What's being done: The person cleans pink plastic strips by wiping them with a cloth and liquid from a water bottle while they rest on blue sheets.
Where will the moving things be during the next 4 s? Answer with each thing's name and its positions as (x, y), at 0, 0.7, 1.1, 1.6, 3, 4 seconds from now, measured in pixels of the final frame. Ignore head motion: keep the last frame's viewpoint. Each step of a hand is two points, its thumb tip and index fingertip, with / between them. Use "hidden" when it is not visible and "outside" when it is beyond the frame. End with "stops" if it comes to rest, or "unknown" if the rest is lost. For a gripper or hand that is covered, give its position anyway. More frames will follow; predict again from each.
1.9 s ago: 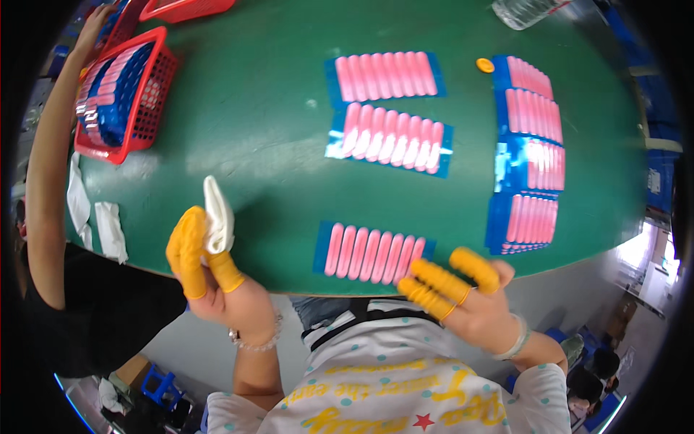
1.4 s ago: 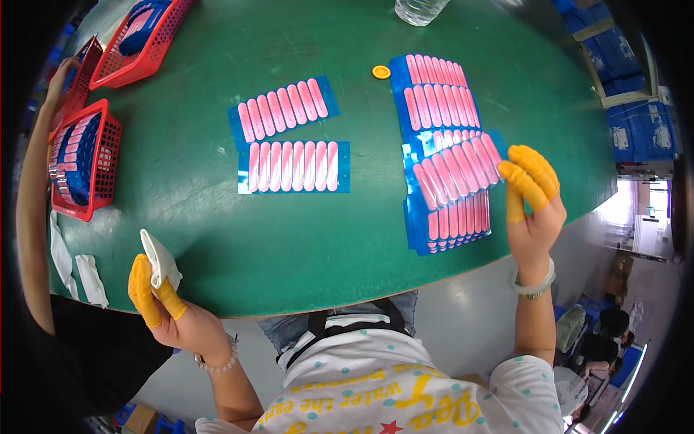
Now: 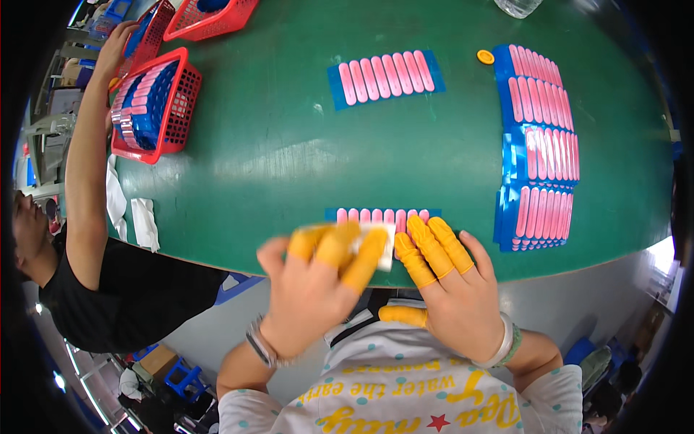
white wiping cloth: (367, 245) (397, 207) (376, 267) (389, 237) (244, 218) (267, 209)
blue sheet of pink strips: (383, 226) (387, 230) (381, 232) (387, 242) (398, 263) hidden
left hand: (351, 265)/(371, 233) (373, 252)/(390, 219) (375, 299)/(400, 274) (394, 278)/(412, 248) (231, 233)/(212, 212) (264, 226)/(252, 211)
right hand: (387, 310)/(407, 242) (413, 315)/(432, 254) (418, 310)/(438, 252) (428, 304)/(443, 261) (450, 311)/(431, 289) (411, 197)/(444, 113)

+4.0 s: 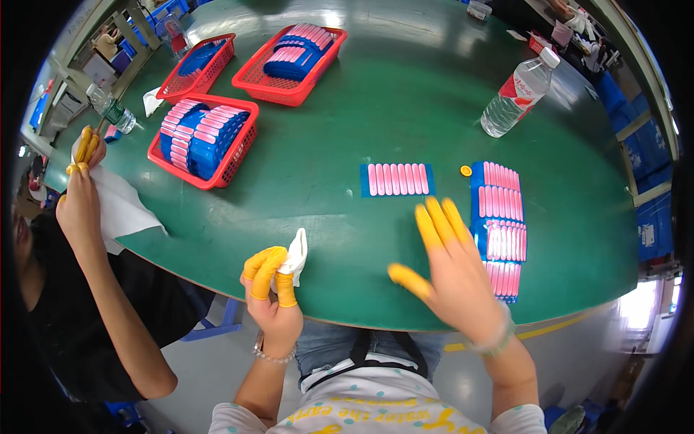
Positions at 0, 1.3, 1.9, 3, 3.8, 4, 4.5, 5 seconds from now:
white wiping cloth: (295, 256) (359, 303) (383, 267) (391, 297) (396, 262) (394, 279) (398, 256) (385, 312)
blue sheet of pink strips: (398, 179) (385, 282) (386, 283) (385, 280) (392, 285) (385, 278) (384, 275) (385, 280)
left hand: (288, 269)/(284, 255) (351, 323)/(373, 308) (378, 302)/(396, 282) (389, 317)/(406, 299) (393, 296)/(406, 278) (390, 311)/(405, 294) (404, 285)/(419, 268) (357, 329)/(388, 318)
right hand: (404, 262)/(432, 209) (388, 340)/(399, 295) (404, 337)/(417, 299) (411, 332)/(426, 299) (407, 336)/(430, 306) (405, 334)/(429, 310) (407, 332)/(428, 310) (409, 330)/(427, 303)

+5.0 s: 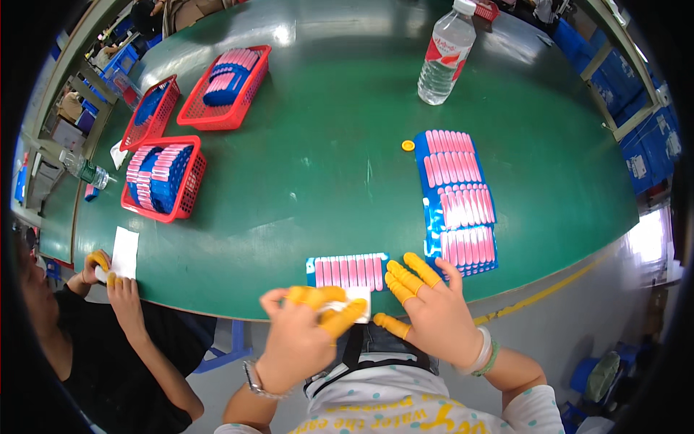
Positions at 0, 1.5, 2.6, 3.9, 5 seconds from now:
white wiping cloth: (351, 304) (257, 276) (274, 266) (280, 265) (279, 261)
blue sheet of pink strips: (347, 272) (414, 252) hidden hidden hidden
red plastic basket: (226, 88) (226, 88) (216, 91) (263, 110) (263, 110)
stack of blue sheets with pink strips: (236, 62) (236, 62) (236, 62) (266, 78) (274, 87)
left hand: (328, 325)/(354, 309) (242, 284)/(240, 271) (270, 284)/(263, 272) (276, 285)/(272, 271) (273, 282)/(270, 266)
right hand: (384, 318)/(397, 287) (447, 289)/(436, 268) (224, 116)/(226, 100) (273, 130)/(258, 80) (249, 90)/(264, 67)

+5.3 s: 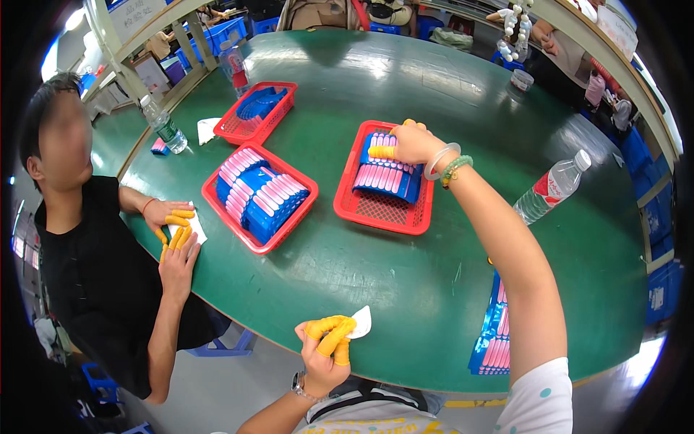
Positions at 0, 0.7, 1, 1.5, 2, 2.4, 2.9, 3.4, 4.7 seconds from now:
white wiping cloth: (360, 322) (359, 321) (358, 321) (357, 320) (343, 323) (335, 323) (339, 322) (342, 318) (388, 322)
stack of blue sheets with pink strips: (388, 149) (388, 157) (389, 157) (392, 157) (443, 186) (427, 307) (424, 298) (430, 276) (420, 280)
right hand: (370, 156)/(398, 142) (370, 167)/(389, 145) (369, 167)/(387, 133) (374, 166)/(389, 147) (438, 212)/(439, 151) (403, 337)/(425, 295) (424, 327)/(432, 280) (433, 305)/(426, 253) (412, 324)/(419, 240)

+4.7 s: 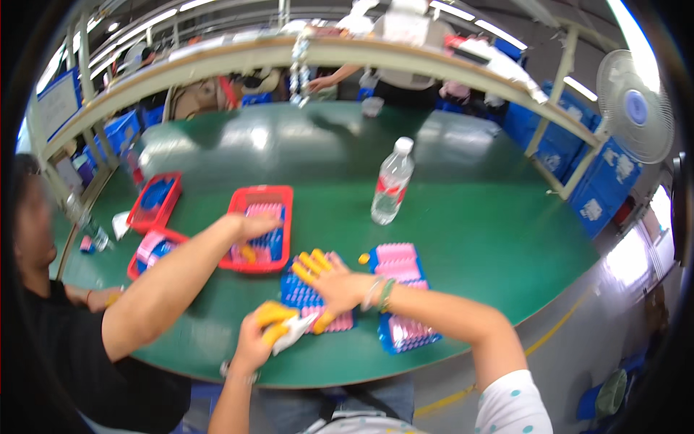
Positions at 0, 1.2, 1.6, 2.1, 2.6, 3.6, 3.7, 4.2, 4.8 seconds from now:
white wiping cloth: (293, 331) (303, 328) (300, 280) (307, 279) (303, 275) (283, 289) (281, 292) (270, 330) (275, 318)
left hand: (289, 329)/(294, 319) (298, 323)/(304, 312) (298, 277)/(305, 268) (305, 273)/(313, 263) (302, 270)/(310, 258) (276, 284)/(285, 266) (273, 287)/(281, 268) (263, 326)/(271, 307) (266, 315)/(270, 295)
right hand: (322, 332)/(300, 265) (308, 356)/(314, 296) (312, 339)/(327, 275) unknown

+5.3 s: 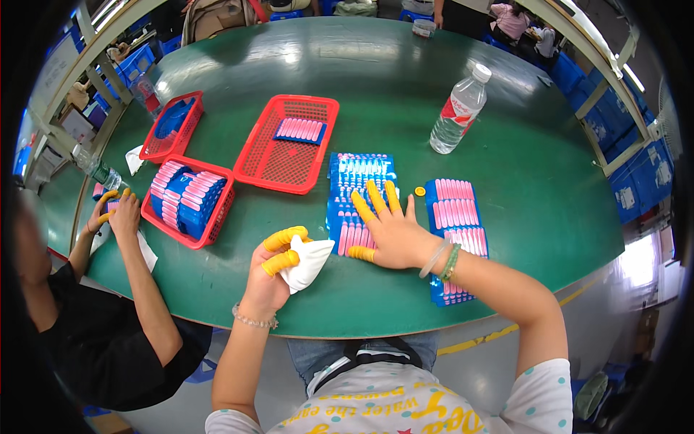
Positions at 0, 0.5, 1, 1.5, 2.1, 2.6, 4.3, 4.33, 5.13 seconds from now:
white wiping cloth: (307, 261) (266, 284) (266, 306) (274, 305) (274, 307) (283, 318) (340, 309) (339, 306) (349, 320)
stack of blue sheets with pink strips: (300, 130) (300, 130) (297, 130) (297, 137) (292, 135) (359, 226) (377, 280) (378, 279) (382, 287)
left hand: (294, 256)/(297, 232) (258, 283)/(252, 260) (256, 309)/(247, 289) (265, 306)/(255, 288) (263, 306)/(255, 288) (264, 317)/(262, 294) (341, 293)/(346, 282) (341, 292)/(348, 279) (343, 307)/(366, 292)
right hand: (352, 252)/(358, 195) (320, 176)/(326, 137) (298, 153)/(307, 128) (299, 153)/(305, 132) (302, 161)/(283, 114) (363, 260)/(350, 199) (360, 299)/(394, 281) (359, 297)/(394, 280) (370, 300)/(386, 260)

